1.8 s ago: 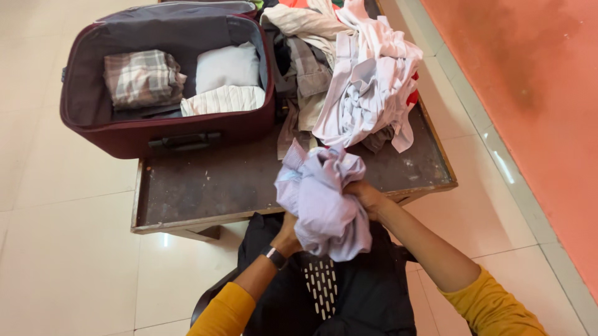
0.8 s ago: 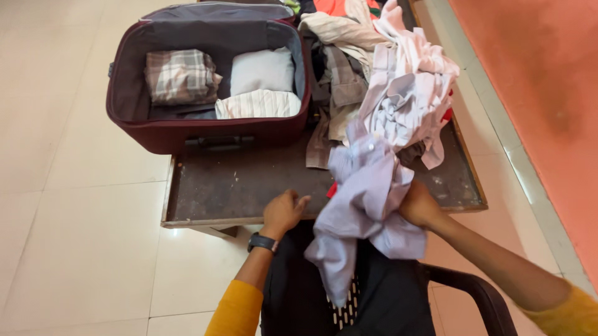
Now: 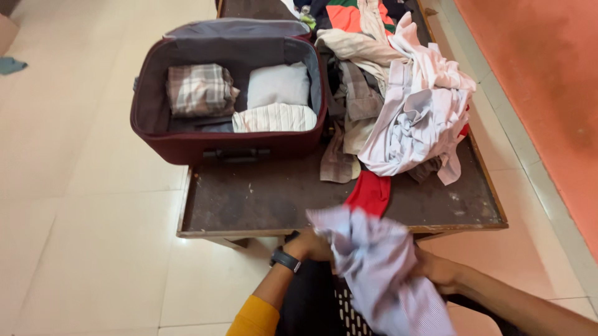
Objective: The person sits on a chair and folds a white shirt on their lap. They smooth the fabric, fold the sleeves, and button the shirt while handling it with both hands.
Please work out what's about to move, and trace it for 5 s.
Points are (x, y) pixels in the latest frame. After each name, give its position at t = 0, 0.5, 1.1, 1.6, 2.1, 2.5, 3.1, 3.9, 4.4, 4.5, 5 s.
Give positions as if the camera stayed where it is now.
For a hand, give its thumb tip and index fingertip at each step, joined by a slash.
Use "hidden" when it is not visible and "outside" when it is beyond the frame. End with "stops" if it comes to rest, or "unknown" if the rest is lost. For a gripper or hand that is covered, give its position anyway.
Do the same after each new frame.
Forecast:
lavender striped shirt: (381, 271) outside hidden hidden hidden hidden hidden hidden hidden hidden hidden
white collared shirt: (413, 126) (413, 126) (413, 126) (413, 126) (410, 134) (409, 127) (419, 139) (401, 151) (380, 160) (381, 160) (391, 164)
left hand: (339, 263)/(341, 237) (330, 239)/(322, 227) (330, 243)/(324, 231) (329, 240)/(323, 230) (330, 240)/(325, 231) (331, 240)/(326, 230) (332, 240)/(325, 229) (304, 193)/(305, 186) (290, 185)/(296, 179) (277, 176)/(274, 171) (336, 213)/(338, 200)
right hand: (397, 240)/(392, 220) (387, 194)/(381, 176) (370, 230)/(368, 220) (383, 201)/(386, 191) (395, 185)/(393, 177) (404, 152)/(415, 125) (382, 174)/(387, 163) (365, 201)/(369, 174) (388, 170)/(396, 158) (395, 168)/(405, 154) (366, 195)/(359, 175)

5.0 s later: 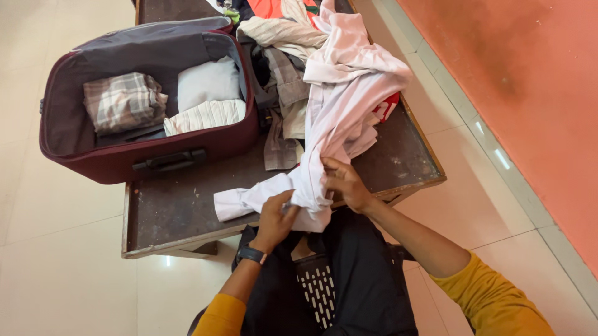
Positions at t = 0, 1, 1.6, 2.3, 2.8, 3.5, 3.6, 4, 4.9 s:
white collared shirt: (327, 145) (323, 149) (316, 153) (320, 156) (303, 155) (332, 164) (335, 164) (338, 162) (362, 160)
left hand: (300, 203)/(299, 191) (283, 189)/(276, 179) (275, 190)/(274, 174) (288, 197)/(292, 191) (243, 175)/(240, 168) (293, 193)/(278, 181) (301, 209)/(292, 203) (270, 172)/(273, 180) (289, 214)/(280, 186)
right hand: (323, 180)/(314, 162) (319, 172)/(316, 161) (321, 187)/(323, 164) (318, 181)/(315, 173) (323, 186)/(328, 184) (351, 166)/(339, 142) (358, 155)/(342, 143) (368, 156)/(383, 147) (396, 145)/(386, 136)

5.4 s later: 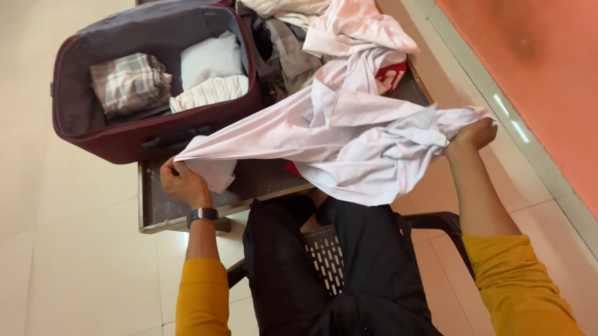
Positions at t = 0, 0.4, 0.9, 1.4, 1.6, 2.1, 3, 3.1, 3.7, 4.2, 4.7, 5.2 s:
white collared shirt: (346, 131) (341, 133) (341, 147) (323, 134) (312, 136) (305, 137) (302, 148) (301, 149) (304, 144) (308, 143) (330, 133) (329, 137)
left hand: (179, 160)/(181, 159) (218, 160)/(217, 164) (222, 158)/(205, 144) (202, 150)/(206, 150) (173, 164)/(179, 161) (275, 177)/(265, 150) (261, 178)/(260, 182) (261, 175)/(257, 174) (256, 170)/(252, 171) (183, 169)/(182, 162) (223, 151)/(229, 153) (219, 155)/(225, 154)
right hand: (461, 113)/(467, 112) (353, 159)/(354, 146) (315, 227)/(314, 221) (381, 128)/(373, 124) (430, 111)/(425, 110) (353, 158)/(366, 121) (360, 166)/(347, 145) (364, 168)/(357, 168) (358, 131)/(369, 107) (403, 135)/(410, 125) (345, 149)/(346, 143) (323, 180)/(337, 185)

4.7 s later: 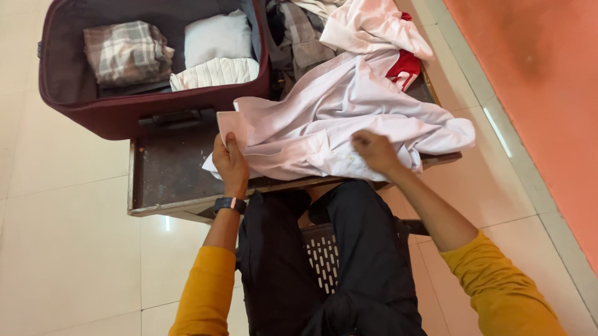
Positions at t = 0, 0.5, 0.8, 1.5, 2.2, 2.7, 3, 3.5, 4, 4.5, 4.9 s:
left hand: (230, 134)/(235, 137) (224, 138)/(230, 137) (227, 136)/(230, 132) (223, 146)/(227, 139) (280, 143)/(280, 144) (236, 142)/(232, 143) (264, 146)/(259, 146) (290, 167)/(297, 159) (276, 150)/(270, 139) (310, 167)/(305, 165) (311, 166)/(306, 160)
right hand: (352, 144)/(354, 137) (327, 173)/(339, 179) (329, 178)/(330, 172) (361, 127)/(357, 131) (343, 140)/(338, 140) (356, 131)/(354, 124) (350, 154)/(345, 145) (335, 175)/(333, 167) (324, 166)/(329, 158) (326, 159)/(323, 149) (332, 153)/(329, 151)

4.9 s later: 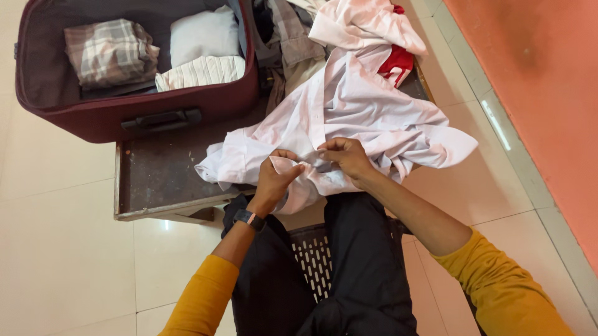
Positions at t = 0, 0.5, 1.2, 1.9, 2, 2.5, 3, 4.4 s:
left hand: (300, 168)/(295, 161) (303, 166)/(302, 158) (306, 170)/(306, 164) (304, 166)/(297, 156) (304, 166)/(296, 156) (304, 166)/(299, 154) (304, 172)/(307, 148) (302, 167)/(305, 164)
right hand: (322, 154)/(319, 152) (313, 164)/(311, 165) (313, 162)/(314, 161) (314, 171)/(309, 162) (314, 171)/(309, 163) (313, 169)/(313, 159) stops

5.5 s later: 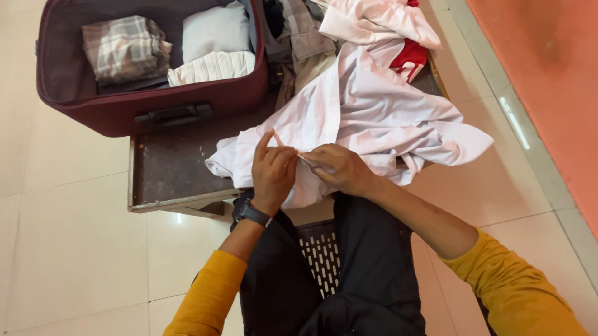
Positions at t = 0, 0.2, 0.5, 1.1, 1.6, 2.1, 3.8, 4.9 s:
white collared shirt: (348, 121) (346, 122) (349, 120) (345, 126) (343, 127) (347, 129) (343, 134) (345, 130)
left hand: (295, 154)/(294, 151) (284, 148)/(269, 134) (286, 149)/(275, 143) (237, 143)/(234, 147) (284, 161)/(291, 140) (286, 180)/(285, 175) (301, 170)/(301, 165) (310, 172)/(309, 168)
right hand: (316, 171)/(305, 155) (322, 151)/(318, 141) (335, 131)/(331, 131) (323, 188)/(318, 167) (327, 171)/(327, 163) (317, 187)/(316, 172) (356, 323)/(356, 328) (322, 166)/(323, 161)

